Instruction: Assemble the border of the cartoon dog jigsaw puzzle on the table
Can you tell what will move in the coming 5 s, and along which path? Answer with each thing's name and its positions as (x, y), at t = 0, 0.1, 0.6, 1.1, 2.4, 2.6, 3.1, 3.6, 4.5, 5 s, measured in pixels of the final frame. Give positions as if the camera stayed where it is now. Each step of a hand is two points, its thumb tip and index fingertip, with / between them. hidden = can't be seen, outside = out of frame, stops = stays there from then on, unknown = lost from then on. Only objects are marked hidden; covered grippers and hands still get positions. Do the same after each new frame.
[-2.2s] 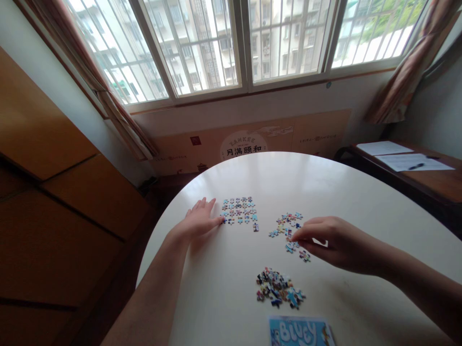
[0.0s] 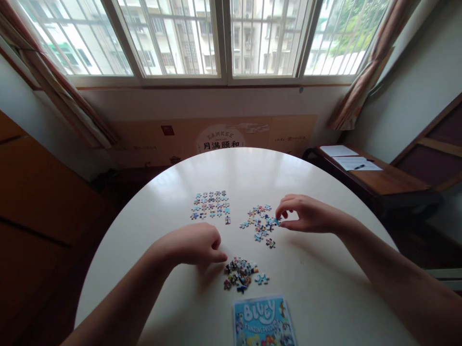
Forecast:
light blue puzzle piece: (262, 280) (262, 280) (262, 280) (270, 259) stops
black and white edge puzzle piece: hidden hidden hidden hidden (242, 252) (222, 245) (210, 233) (215, 229) (222, 222) hidden
left hand: (224, 258)/(207, 262) (224, 257)/(206, 261) (226, 258)/(209, 263) (226, 260)/(208, 263) (236, 253)/(243, 262) (215, 247)/(221, 249) (205, 225)/(206, 231) (209, 230)/(213, 232) (216, 224)/(219, 226) (222, 237)/(222, 240)
right hand: (284, 224)/(280, 222) (283, 226)/(278, 225) (274, 271)/(270, 271) (280, 257)/(277, 265) (272, 222)/(262, 228) (275, 221)/(264, 226) (274, 224)/(265, 229) (274, 226)/(263, 233) (264, 247)/(253, 255) (255, 263)/(242, 270)

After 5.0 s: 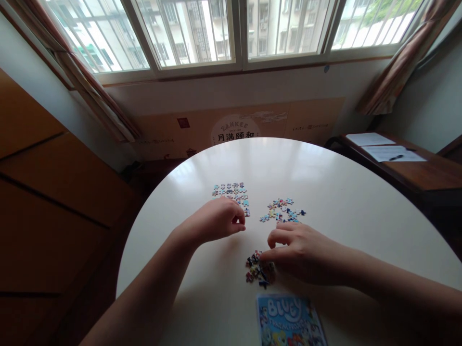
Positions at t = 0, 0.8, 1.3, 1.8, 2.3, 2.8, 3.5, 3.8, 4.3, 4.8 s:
purple-blue edge puzzle piece: hidden (270, 246) (264, 229) (225, 225) (227, 223) (229, 216) stops
left hand: (241, 228)/(242, 231) (247, 232)/(246, 234) (262, 233)/(259, 239) (220, 232)/(217, 235) (220, 225)/(224, 225) (222, 218)/(228, 220) (225, 217)/(230, 220) (225, 216)/(231, 219) (232, 211)/(234, 214) (235, 215)/(235, 218)
right hand: (276, 257)/(263, 262) (277, 251)/(273, 248) (277, 240)/(272, 231) (284, 229)/(272, 223) (286, 228)/(277, 231) (287, 229)/(277, 233) (286, 231)/(279, 235) (285, 231)/(277, 235) (273, 260)/(265, 257) (276, 258)/(278, 261)

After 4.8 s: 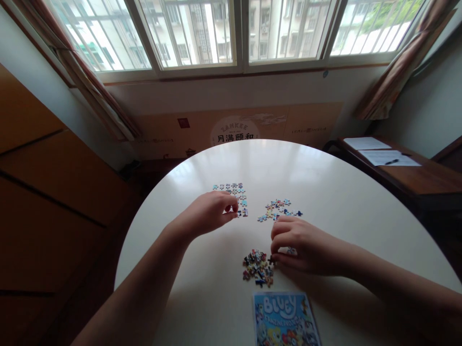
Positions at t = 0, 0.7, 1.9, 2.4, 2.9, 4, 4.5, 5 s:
multicolored edge puzzle piece: hidden hidden hidden hidden hidden (256, 250) (215, 222) (218, 219)
left hand: (233, 214)/(234, 217) (245, 266)/(243, 263) (251, 235)/(253, 238) (252, 256)/(248, 255) (251, 256)/(245, 252) (249, 255)/(258, 252) (207, 228)/(214, 225) (213, 221)/(216, 220)
right hand: (274, 257)/(275, 260) (270, 254)/(264, 254) (283, 235)/(276, 238) (286, 233)/(285, 235) (294, 226)/(292, 230) (294, 214)/(289, 216) (294, 215)/(287, 216) (293, 217)/(287, 220)

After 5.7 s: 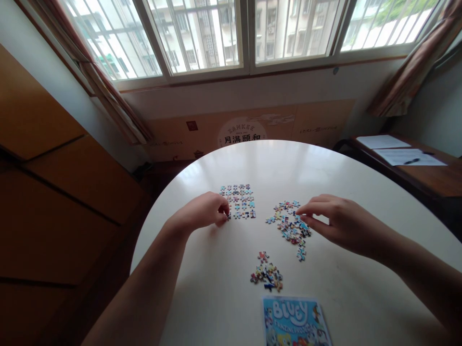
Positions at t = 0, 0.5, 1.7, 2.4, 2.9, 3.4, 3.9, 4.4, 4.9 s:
dark patterned edge puzzle piece: hidden hidden hidden hidden hidden (262, 268) (254, 262) stops
pink puzzle piece: (263, 257) (263, 257) (266, 249) stops
yellow puzzle piece with cream back: hidden hidden hidden hidden hidden hidden hidden (262, 278) (268, 269)
orange and blue puzzle piece: hidden hidden (282, 279) (282, 279) (282, 279) (284, 280) (288, 270) (291, 260) (291, 260)
left hand: (221, 221)/(227, 221) (224, 218)/(228, 218) (265, 252)/(250, 250) (252, 274)/(245, 262) (254, 280)/(245, 266) (258, 279)/(249, 274) (241, 264)/(237, 266) (252, 281)/(252, 283) (247, 243)/(248, 247)
right hand: (305, 218)/(297, 220) (287, 248)/(283, 256) (290, 245)/(277, 251) (296, 279)/(273, 280) (302, 266)/(293, 280) (289, 278)/(295, 284) (284, 284)/(274, 283) (298, 241)/(285, 248) (301, 234)/(292, 240)

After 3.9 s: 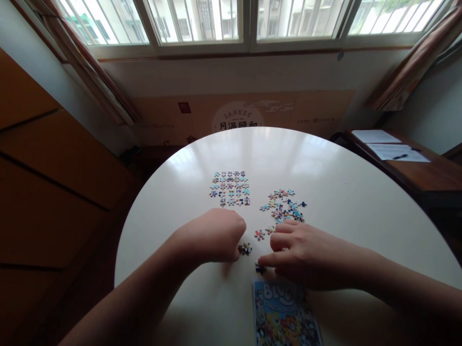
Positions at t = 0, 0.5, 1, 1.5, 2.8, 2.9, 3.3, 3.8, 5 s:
dark patterned edge puzzle piece: (245, 249) (245, 248) (246, 247) (247, 247) (207, 222) (207, 217) (208, 212) (214, 205) hidden
yellow puzzle piece with cream back: hidden (253, 264) (259, 255) stops
orange and blue puzzle piece: (278, 255) (281, 246) stops
left hand: (232, 251)/(228, 252) (242, 267)/(243, 269) (239, 231)/(239, 234) (240, 247)/(247, 249) (208, 223)/(197, 225) (209, 216)/(194, 221) (207, 217)/(191, 218) (213, 211)/(197, 211) (258, 231)/(236, 231)
right hand: (274, 269)/(264, 268) (290, 229)/(277, 235) (294, 222)/(284, 228) (295, 219)/(285, 226) (297, 221)/(285, 228) (297, 220)/(287, 229) (296, 221)/(286, 229) (296, 220)/(285, 228) (288, 230)/(272, 235)

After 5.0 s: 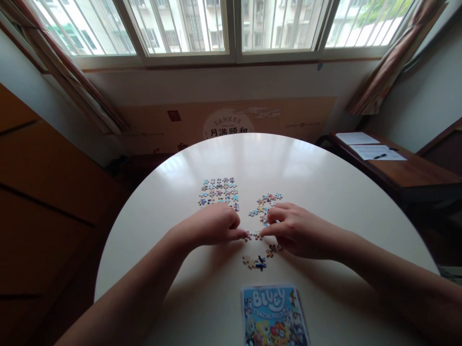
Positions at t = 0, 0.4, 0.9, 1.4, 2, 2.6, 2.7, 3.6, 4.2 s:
left hand: (248, 237)/(226, 239) (244, 262)/(252, 260) (241, 264)/(245, 264) (238, 260)/(239, 260) (238, 251)/(247, 240) (242, 250)/(260, 236) (244, 250)/(259, 237) (251, 239)/(260, 235) (248, 225)/(252, 220)
right hand: (277, 235)/(262, 241) (277, 248)/(275, 254) (278, 249)/(271, 251) (278, 246)/(271, 248) (276, 241)/(265, 238) (296, 229)/(284, 235) (298, 225)/(286, 232) (297, 228)/(283, 237) (292, 199)/(282, 202)

